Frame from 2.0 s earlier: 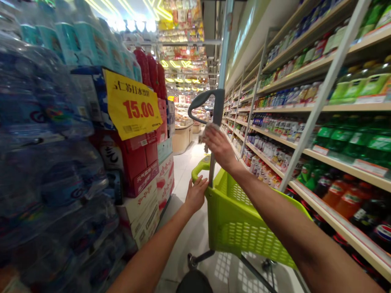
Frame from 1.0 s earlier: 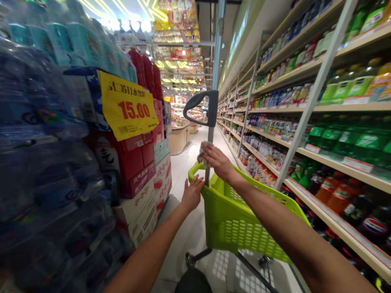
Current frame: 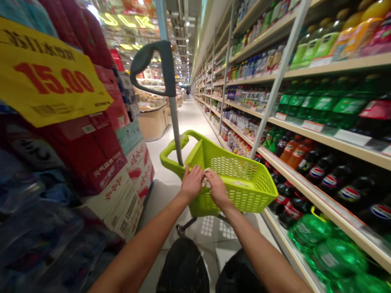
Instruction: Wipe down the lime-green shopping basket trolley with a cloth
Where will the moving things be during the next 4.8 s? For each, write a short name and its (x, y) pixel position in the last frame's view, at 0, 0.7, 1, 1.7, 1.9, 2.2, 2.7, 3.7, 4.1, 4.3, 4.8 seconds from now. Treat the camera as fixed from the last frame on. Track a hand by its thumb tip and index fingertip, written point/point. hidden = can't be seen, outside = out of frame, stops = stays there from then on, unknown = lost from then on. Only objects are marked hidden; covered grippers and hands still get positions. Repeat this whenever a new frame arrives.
lime-green shopping trolley: (223, 179) (217, 177) (217, 175) (218, 174) (217, 175) (217, 176) (216, 175) (216, 176) (216, 173) stops
small whitish cloth: (206, 177) (267, 191) (248, 190) (271, 194) (247, 188) (226, 179) (195, 201) (233, 201) (241, 203) (244, 188) (251, 185)
left hand: (199, 179)/(203, 169) (206, 186)/(212, 175) (215, 191)/(219, 177) (216, 192)/(220, 177) (217, 191)/(221, 177) (207, 198)/(211, 186) (174, 201)/(176, 187) (215, 206)/(221, 193) (224, 207)/(231, 194) (227, 206)/(234, 195) (232, 205)/(240, 193)
right hand: (217, 185)/(207, 174) (271, 198)/(263, 186) (259, 198)/(250, 185) (273, 201)/(265, 187) (254, 197)/(245, 184) (230, 190)/(220, 179) (193, 201)/(189, 199) (236, 206)/(228, 199) (244, 209)/(235, 202) (250, 202)/(241, 192) (258, 202)/(247, 189)

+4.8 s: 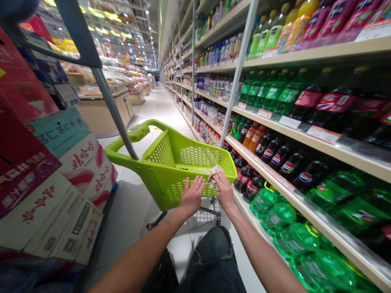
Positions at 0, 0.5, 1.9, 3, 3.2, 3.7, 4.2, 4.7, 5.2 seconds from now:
lime-green shopping trolley: (178, 167) (179, 167) (181, 168) (190, 165) (190, 164) (192, 164) (189, 167) (191, 168) (188, 159)
small whitish cloth: (214, 174) (220, 175) (187, 176) (170, 178) (170, 177) (171, 163) (144, 89) (153, 111) (175, 169)
left hand: (197, 196)/(205, 183) (202, 196)/(209, 183) (133, 171)/(130, 155) (144, 170)/(156, 156) (146, 170)/(157, 157) (151, 164)/(157, 160) (154, 163)/(157, 161) (157, 164)/(159, 161) (165, 166)/(165, 158)
right hand: (221, 189)/(211, 178) (226, 191)/(217, 179) (197, 183)/(186, 173) (170, 184)/(164, 181) (172, 183)/(166, 180) (180, 167)/(170, 158) (153, 113)/(137, 105) (160, 130)/(148, 126) (179, 173)/(169, 170)

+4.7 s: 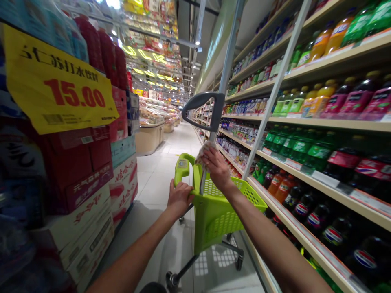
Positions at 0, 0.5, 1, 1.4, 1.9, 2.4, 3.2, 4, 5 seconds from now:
lime-green shopping trolley: (220, 205) (219, 195) (213, 194) (208, 195) (206, 195) (205, 195) (207, 196) (215, 197) (214, 201)
small whitish cloth: (205, 152) (207, 203) (206, 202) (222, 200) (218, 193) (203, 185) (204, 190) (191, 175) (213, 186)
left hand: (193, 194)/(194, 192) (199, 198)/(199, 190) (194, 194)/(196, 188) (197, 198)/(200, 187) (220, 196)/(222, 189) (204, 191)/(209, 185) (208, 195)/(213, 190) (190, 181)/(192, 175) (215, 193)/(217, 186)
right hand: (206, 167)/(199, 162) (210, 208)/(202, 203) (213, 211)/(202, 197) (227, 206)/(220, 196) (217, 197)/(223, 177) (241, 220)/(241, 209) (220, 208)/(219, 202) (241, 205)/(235, 201) (240, 205)/(236, 196)

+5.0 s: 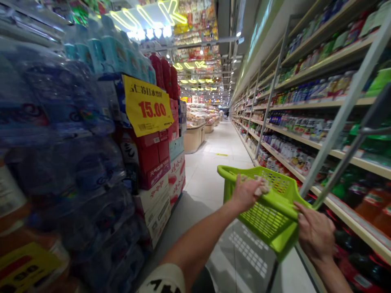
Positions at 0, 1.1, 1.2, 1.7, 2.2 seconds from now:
lime-green shopping trolley: (263, 203) (267, 230) (258, 222) (266, 230) (277, 230)
small whitish cloth: (261, 186) (290, 226) (286, 229) (290, 232) (307, 240)
left hand: (263, 195)/(266, 187) (285, 245)/(284, 203) (265, 225)/(266, 196) (277, 226)/(276, 207) (274, 218)/(266, 197)
right hand: (301, 216)/(294, 204) (293, 236)/(293, 219) (291, 235)/(291, 220) (296, 244)/(295, 222) (325, 257)/(315, 234)

